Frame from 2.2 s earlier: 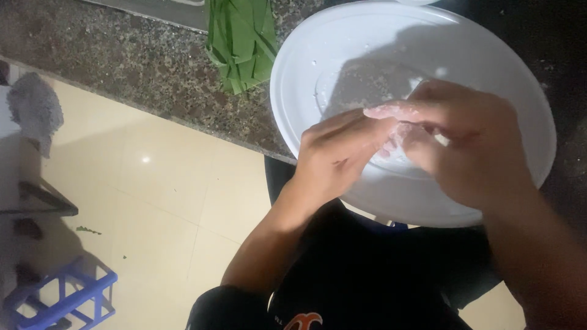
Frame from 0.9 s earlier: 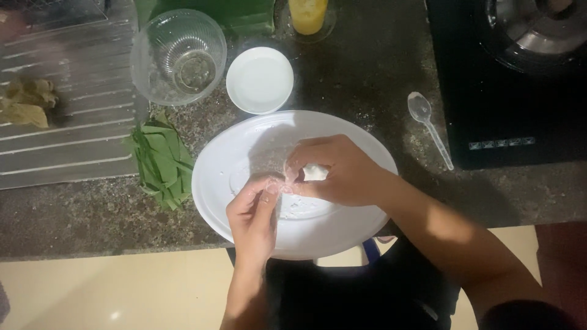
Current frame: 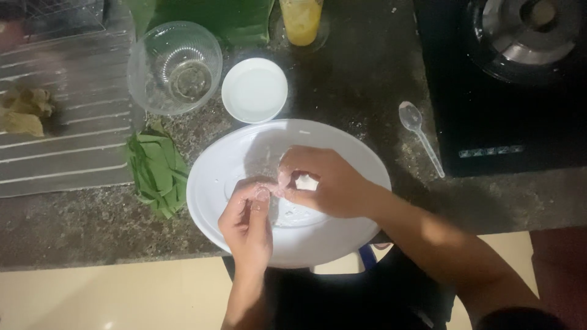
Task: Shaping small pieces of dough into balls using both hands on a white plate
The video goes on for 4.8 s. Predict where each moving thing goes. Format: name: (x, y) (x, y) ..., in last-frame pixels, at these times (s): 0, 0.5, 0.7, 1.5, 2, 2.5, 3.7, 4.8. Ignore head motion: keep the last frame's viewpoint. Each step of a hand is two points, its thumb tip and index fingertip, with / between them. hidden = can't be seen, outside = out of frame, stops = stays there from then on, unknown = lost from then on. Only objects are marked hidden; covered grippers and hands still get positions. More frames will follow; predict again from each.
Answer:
lump of white dough: (306, 182) (306, 182) (306, 182) hidden hidden hidden (322, 199) (287, 242)
left hand: (261, 192)/(268, 190) (272, 167)/(282, 170) (271, 156)/(283, 163) (314, 204)/(306, 182) (315, 195)/(318, 188) (309, 210)/(312, 205) (311, 231)/(317, 213) (296, 228)/(293, 224)
right hand: (280, 191)/(282, 185) (287, 158)/(293, 155) (293, 156)/(299, 158) (327, 185)/(307, 175) (324, 199)/(310, 189) (319, 185)/(310, 188) (344, 223)/(322, 203) (303, 215)/(319, 216)

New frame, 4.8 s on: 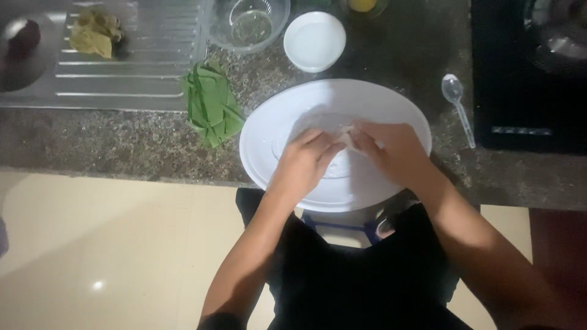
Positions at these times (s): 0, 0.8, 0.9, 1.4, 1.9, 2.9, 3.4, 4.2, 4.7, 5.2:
left hand: (342, 144)/(337, 143) (336, 152)/(337, 135) (331, 149)/(333, 137) (316, 148)/(318, 135) (325, 156)/(313, 157) (292, 161)/(284, 156) (290, 153)/(293, 150) (296, 154)/(299, 151) (310, 158)/(311, 157) (320, 157)/(321, 157)
right hand: (351, 133)/(359, 142) (347, 138)/(358, 151) (346, 137)/(351, 143) (356, 141)/(351, 129) (409, 113)/(399, 126) (354, 143)/(360, 134) (321, 159)/(317, 148) (319, 156)/(332, 153) (324, 150)/(339, 154) (324, 156)/(335, 156)

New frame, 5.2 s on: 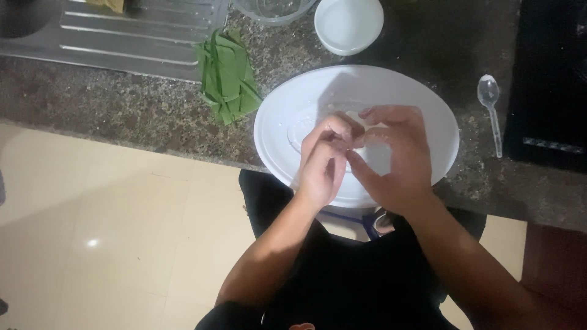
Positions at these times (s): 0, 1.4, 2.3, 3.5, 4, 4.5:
left hand: (343, 145)/(345, 146) (354, 99)/(354, 97) (351, 85)/(358, 92) (367, 89)/(373, 93) (375, 98)/(362, 94) (352, 96)/(341, 86)
right hand: (349, 145)/(361, 145) (359, 96)/(362, 100) (365, 102)/(367, 96) (371, 108)/(374, 104) (395, 85)/(395, 85) (404, 71)/(403, 73)

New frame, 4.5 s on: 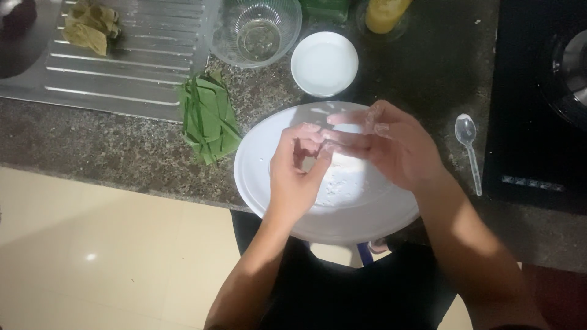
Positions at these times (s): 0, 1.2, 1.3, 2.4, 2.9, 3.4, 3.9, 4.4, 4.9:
left hand: (327, 147)/(316, 139) (311, 143)/(322, 132) (327, 143)/(325, 125) (330, 168)/(333, 161) (338, 178)/(326, 177) (338, 179)/(345, 178) (329, 174)/(331, 168) (335, 181)/(311, 181) (342, 182)/(337, 178)
right hand: (376, 128)/(374, 132) (380, 123)/(374, 127) (374, 124)/(369, 128) (368, 141)/(357, 157) (352, 161)/(339, 169) (374, 136)/(366, 156) (363, 150)/(353, 168) (357, 164)/(353, 183) (391, 144)/(366, 161)

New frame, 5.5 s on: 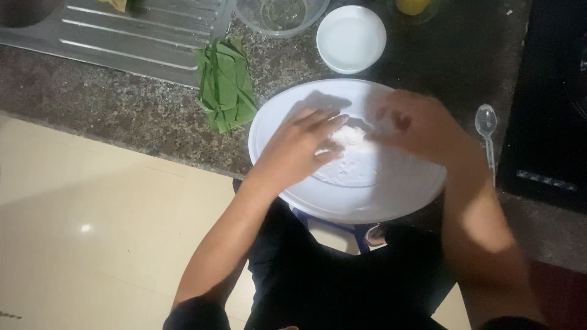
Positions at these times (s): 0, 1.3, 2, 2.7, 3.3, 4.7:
lump of white dough: (349, 137) (336, 143) (354, 113) (351, 104) (345, 113) (348, 127)
left hand: (344, 148)/(350, 120) (330, 152)/(325, 131) (339, 126)/(334, 123) (341, 113)/(330, 83) (328, 117)/(329, 104) (340, 118)/(347, 111)
right hand: (376, 140)/(376, 124) (346, 140)/(347, 127) (368, 114)/(366, 107) (365, 117)/(356, 102) (340, 151)/(350, 88) (353, 132)/(351, 115)

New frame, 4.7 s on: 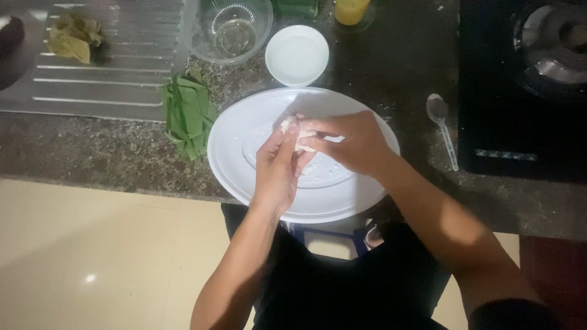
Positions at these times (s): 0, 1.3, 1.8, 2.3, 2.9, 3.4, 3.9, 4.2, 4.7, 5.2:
lump of white dough: (300, 135) (297, 130) (301, 145) (300, 147) (303, 147) (289, 147) (300, 135) (301, 141) (305, 148) (305, 136)
left hand: (294, 128)/(302, 121) (293, 128)/(298, 120) (313, 140)/(310, 125) (306, 136)/(306, 116) (291, 111)/(310, 121) (273, 108)/(292, 135) (274, 110)/(303, 113) (283, 111)/(296, 120) (296, 110)/(307, 128) (284, 100)/(307, 116)
right hand: (305, 139)/(301, 124) (300, 149)/(293, 113) (301, 172)/(287, 119) (305, 161)/(294, 126) (297, 164)/(290, 140) (313, 170)/(300, 123) (307, 155)/(298, 112) (312, 152)/(304, 116) (308, 173)/(295, 99) (317, 160)/(305, 97)

